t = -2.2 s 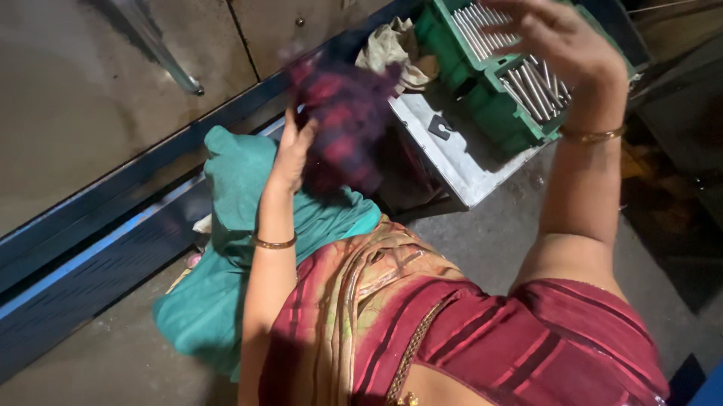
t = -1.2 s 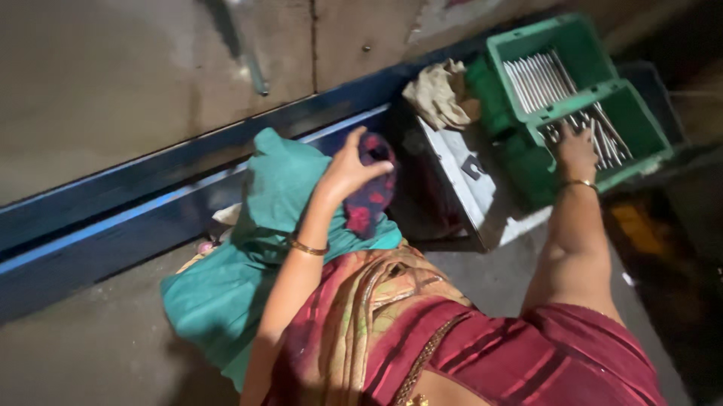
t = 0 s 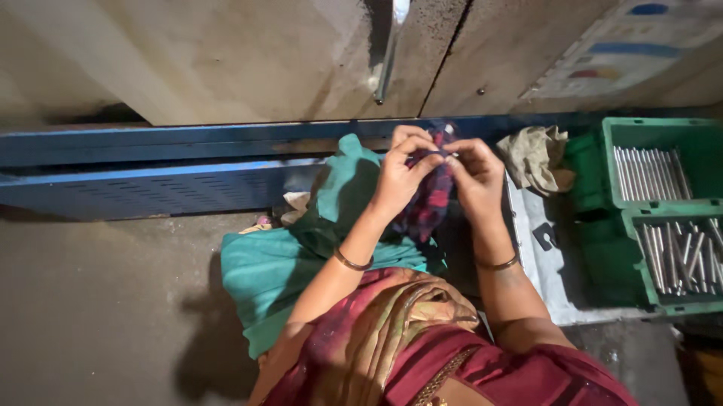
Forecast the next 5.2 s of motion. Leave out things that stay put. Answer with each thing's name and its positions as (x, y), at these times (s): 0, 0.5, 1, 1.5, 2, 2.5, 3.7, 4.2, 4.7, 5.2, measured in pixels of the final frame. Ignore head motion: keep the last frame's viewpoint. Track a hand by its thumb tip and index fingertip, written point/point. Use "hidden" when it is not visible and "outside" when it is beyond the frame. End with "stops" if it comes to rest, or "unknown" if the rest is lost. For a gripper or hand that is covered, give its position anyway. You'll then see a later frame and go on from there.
dark navy and red patterned cloth: (429, 192) (433, 205) (392, 190) (393, 211) (416, 232) (409, 226) (655, 158) (686, 251) stops
shiny steel rod: (450, 155) (427, 150) (401, 144) (392, 159) (453, 158) (530, 157) hidden hidden (460, 176) (419, 164)
left hand: (443, 160)/(435, 150) (444, 173)/(440, 160) (371, 149)/(400, 146) (404, 159)/(409, 169) (452, 192)/(441, 186) (443, 188)/(436, 184) (448, 204)/(457, 180) (450, 195)/(459, 181) (453, 232)/(461, 176) (421, 204)/(428, 197)
right hand: (447, 159)/(450, 147) (451, 154)/(453, 141) (432, 172)/(437, 172) (433, 168)/(426, 166) (452, 154)/(439, 161) (597, 135)/(567, 143) (648, 167)/(690, 143) (701, 202)/outside (493, 119)/(489, 105) (418, 121)/(406, 107)

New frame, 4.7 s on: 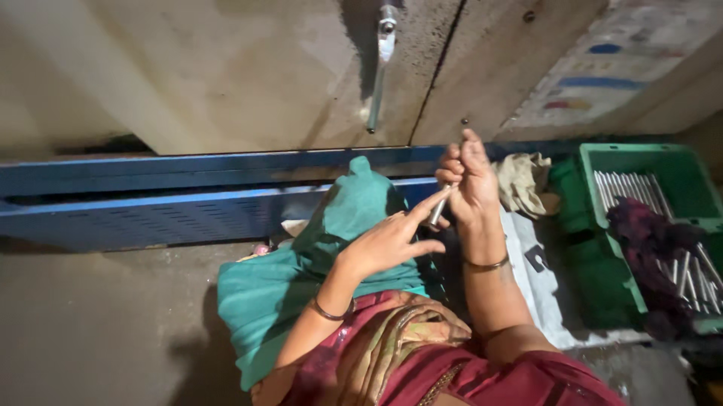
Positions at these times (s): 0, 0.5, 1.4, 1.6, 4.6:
shiny steel rod: (446, 196) (408, 186) (373, 81) outside hidden
left hand: (440, 246)/(445, 193) (408, 219)/(415, 213) (388, 166)/(398, 129) (379, 119)/(403, 68) outside
right hand: (473, 144)/(469, 131) (406, 147)/(394, 135) (348, 87)/(344, 66) outside unknown

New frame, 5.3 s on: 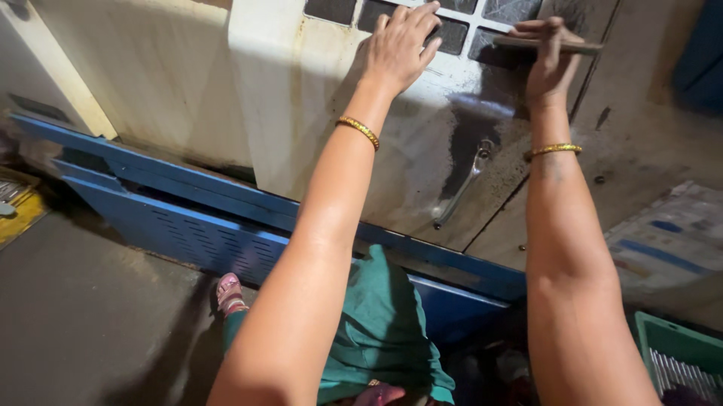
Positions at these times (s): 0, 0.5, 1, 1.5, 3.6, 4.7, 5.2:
shiny steel rod: (548, 46) (558, 46) (515, 39) (504, 33) outside (501, 34) (505, 38)
right hand: (556, 15)/(517, 18) outside (492, 36)/outside (478, 41)/(494, 7) outside (511, 29)/(502, 16) (516, 25)/(509, 0)

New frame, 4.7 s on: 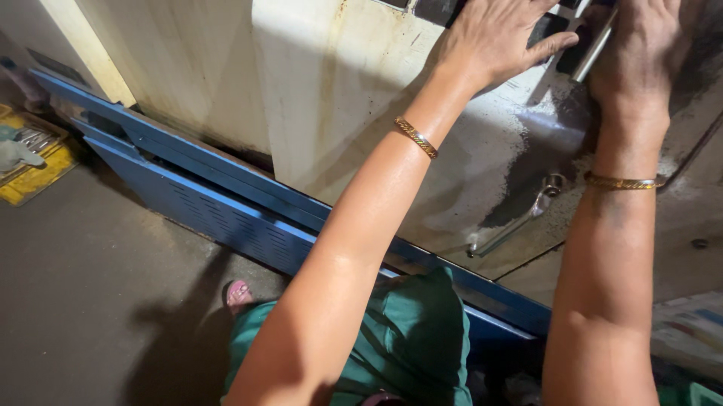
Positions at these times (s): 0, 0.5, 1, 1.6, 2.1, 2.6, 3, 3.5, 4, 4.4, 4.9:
shiny steel rod: (604, 32) (609, 38) (603, 31) (604, 26) (608, 22) (612, 16) (610, 23) (605, 29) (606, 26) (605, 24) (601, 16)
right hand: (620, 25)/(612, 6) (629, 21)/outside (613, 18)/outside (590, 18)/outside (593, 19)/outside (590, 17)/outside (583, 20)/outside (587, 20)/outside (587, 21)/outside (587, 17)/outside (602, 16)/outside

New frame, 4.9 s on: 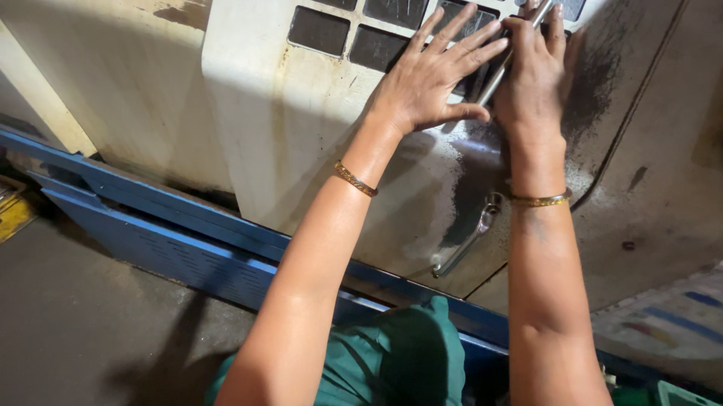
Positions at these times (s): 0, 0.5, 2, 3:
shiny steel rod: (513, 54) (514, 55) (548, 91) (557, 81)
left hand: (491, 123)/(502, 38) (486, 122)/(504, 45) (476, 82)/(478, 67) (479, 82)/(469, 74)
right hand: (515, 54)/(512, 22) (511, 55)/(511, 22) (523, 68)/(492, 76) (543, 56)/(512, 63)

